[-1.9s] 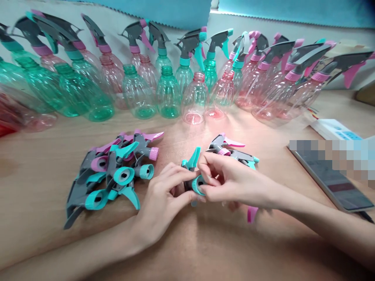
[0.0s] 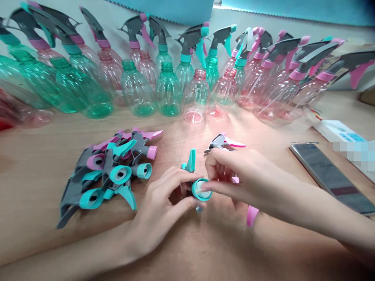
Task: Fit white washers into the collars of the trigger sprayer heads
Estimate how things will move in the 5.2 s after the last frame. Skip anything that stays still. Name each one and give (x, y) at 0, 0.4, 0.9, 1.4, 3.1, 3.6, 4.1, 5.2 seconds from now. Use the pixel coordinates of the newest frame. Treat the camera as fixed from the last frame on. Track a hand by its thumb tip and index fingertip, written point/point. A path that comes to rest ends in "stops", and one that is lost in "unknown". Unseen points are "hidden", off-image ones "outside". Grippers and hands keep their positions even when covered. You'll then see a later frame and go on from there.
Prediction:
teal and grey trigger sprayer head: (195, 184) (195, 184) (195, 185) (194, 185) (98, 158) (111, 178) (113, 175) (113, 175)
pink and grey trigger sprayer head: (221, 143) (221, 143) (221, 143) (221, 143) (221, 143) (221, 143) (221, 143) (207, 177)
teal and grey trigger sprayer head: (241, 162) (241, 162) (241, 162) (241, 162) (241, 162) (241, 162) (241, 162) (234, 151)
white washer: (202, 189) (202, 189) (202, 189) (200, 188) (109, 164) (118, 185) stops
left hand: (197, 196)/(205, 182) (198, 196)/(205, 183) (197, 196)/(206, 180) (198, 197)/(204, 183) (95, 185)/(106, 149) (100, 199)/(110, 173) (212, 191)/(221, 185) (204, 184)/(213, 168)
right hand: (202, 189)/(217, 183) (209, 187)/(216, 187) (215, 188)/(216, 187) (216, 192)/(203, 185) (223, 231)/(210, 211) unknown

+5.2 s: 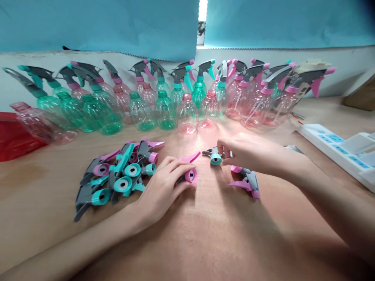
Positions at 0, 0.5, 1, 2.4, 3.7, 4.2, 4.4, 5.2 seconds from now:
pink and grey trigger sprayer head: (186, 172) (185, 193) (186, 189) (182, 194) (181, 186) (182, 186) stops
white washer: (191, 175) (191, 191) (190, 187) (187, 190) (183, 185) (185, 185) (186, 186) hidden
left hand: (191, 182)/(197, 168) (195, 198)/(194, 186) (194, 201)/(195, 182) (193, 202)/(191, 188) (189, 193)/(185, 177) (189, 193)/(187, 178) (190, 195)/(186, 176) (186, 196)/(188, 179)
right hand: (227, 160)/(226, 159) (201, 193)/(203, 192) (196, 193)/(202, 187) (195, 201)/(203, 193) (192, 189)/(186, 199) (191, 185)/(191, 187) (193, 189)/(190, 191) (196, 190)/(197, 195)

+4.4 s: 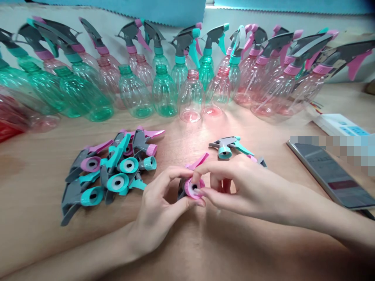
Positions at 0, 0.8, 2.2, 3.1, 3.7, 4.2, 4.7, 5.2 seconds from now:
white washer: (195, 188) hidden (194, 180) (194, 185) (195, 189) stops
left hand: (199, 197)/(194, 176) (192, 196)/(196, 180) (198, 195)/(196, 175) (200, 197)/(198, 174) (204, 203)/(202, 178) (205, 202)/(204, 180) (204, 202)/(204, 184) (205, 202)/(204, 179)
right hand: (203, 192)/(200, 195) (206, 192)/(206, 198) (207, 182)/(200, 188) (210, 183)/(199, 171) (211, 189)/(195, 166) (210, 191)/(189, 166) (205, 190)/(191, 170) (207, 193)/(200, 181)

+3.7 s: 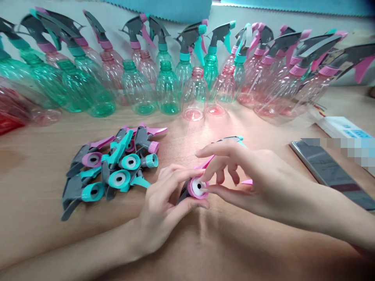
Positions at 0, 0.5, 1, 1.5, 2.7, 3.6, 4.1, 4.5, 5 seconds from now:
pink and grey trigger sprayer head: (193, 187) (193, 187) (194, 187) (194, 187) (103, 183) (101, 176) stops
teal and grey trigger sprayer head: (229, 140) (229, 140) (229, 140) (229, 140) (229, 140) (229, 140) (241, 146) (213, 173) (208, 174)
pink and grey trigger sprayer head: hidden hidden hidden hidden hidden (261, 176) (259, 184) (255, 172) (252, 195)
white washer: (199, 187) (198, 188) (199, 188) (200, 188) (114, 183) hidden hidden hidden hidden
left hand: (206, 201)/(205, 176) (207, 200)/(208, 179) (207, 201)/(207, 183) (208, 201)/(208, 177) (115, 199)/(115, 167) (179, 215)/(178, 178) (223, 157)/(235, 160) (213, 180)/(215, 177) (214, 186)/(222, 170)
right hand: (215, 188)/(200, 164) (213, 189)/(194, 163) (208, 189)/(195, 167) (210, 191)/(203, 179) (204, 198)/(201, 183) (254, 195)/(250, 155) (255, 197)/(245, 175) (246, 185)/(239, 158) (248, 213)/(233, 182)

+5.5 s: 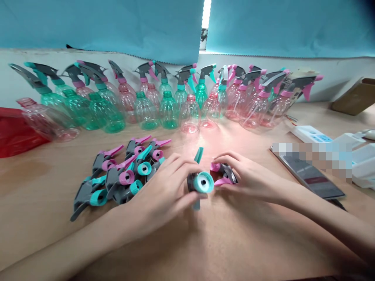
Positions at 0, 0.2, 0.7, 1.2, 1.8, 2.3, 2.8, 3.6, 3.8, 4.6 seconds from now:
teal and grey trigger sprayer head: (199, 180) (179, 195) (183, 200) (185, 201) (184, 198) (183, 196) (184, 199) (186, 202) (187, 203) (184, 199)
pink and grey trigger sprayer head: (224, 173) (220, 172) (213, 162) stops
white washer: (203, 183) (182, 200) (187, 200) (187, 201) (187, 198) hidden hidden hidden hidden hidden
left hand: (200, 191)/(204, 180) (181, 203)/(187, 190) (186, 208)/(191, 192) (186, 209)/(195, 191) (184, 205)/(194, 187) (180, 200)/(191, 185) (182, 201)/(188, 200) (185, 204)/(189, 196) (187, 204)/(189, 199) (185, 200)/(188, 195)
right hand: (217, 187)/(212, 166) (213, 189)/(206, 166) (199, 200)/(201, 200) (196, 213)/(199, 201) (198, 211)/(198, 197) (201, 208)/(197, 202) (202, 207)/(195, 201) (200, 208)/(198, 202) (204, 210)/(198, 203) (200, 202)/(196, 198)

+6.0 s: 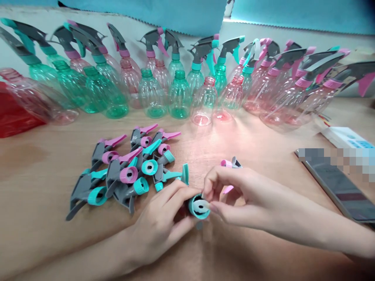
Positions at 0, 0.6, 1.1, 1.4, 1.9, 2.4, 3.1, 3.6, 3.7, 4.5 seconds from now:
right hand: (209, 212)/(209, 202) (214, 202)/(210, 208) (216, 197)/(210, 210) (218, 190)/(209, 192) (213, 203)/(202, 193) (216, 204)/(201, 193) (215, 209)/(206, 191) (211, 208)/(212, 209) (214, 209)/(213, 210) (213, 207)/(209, 205)

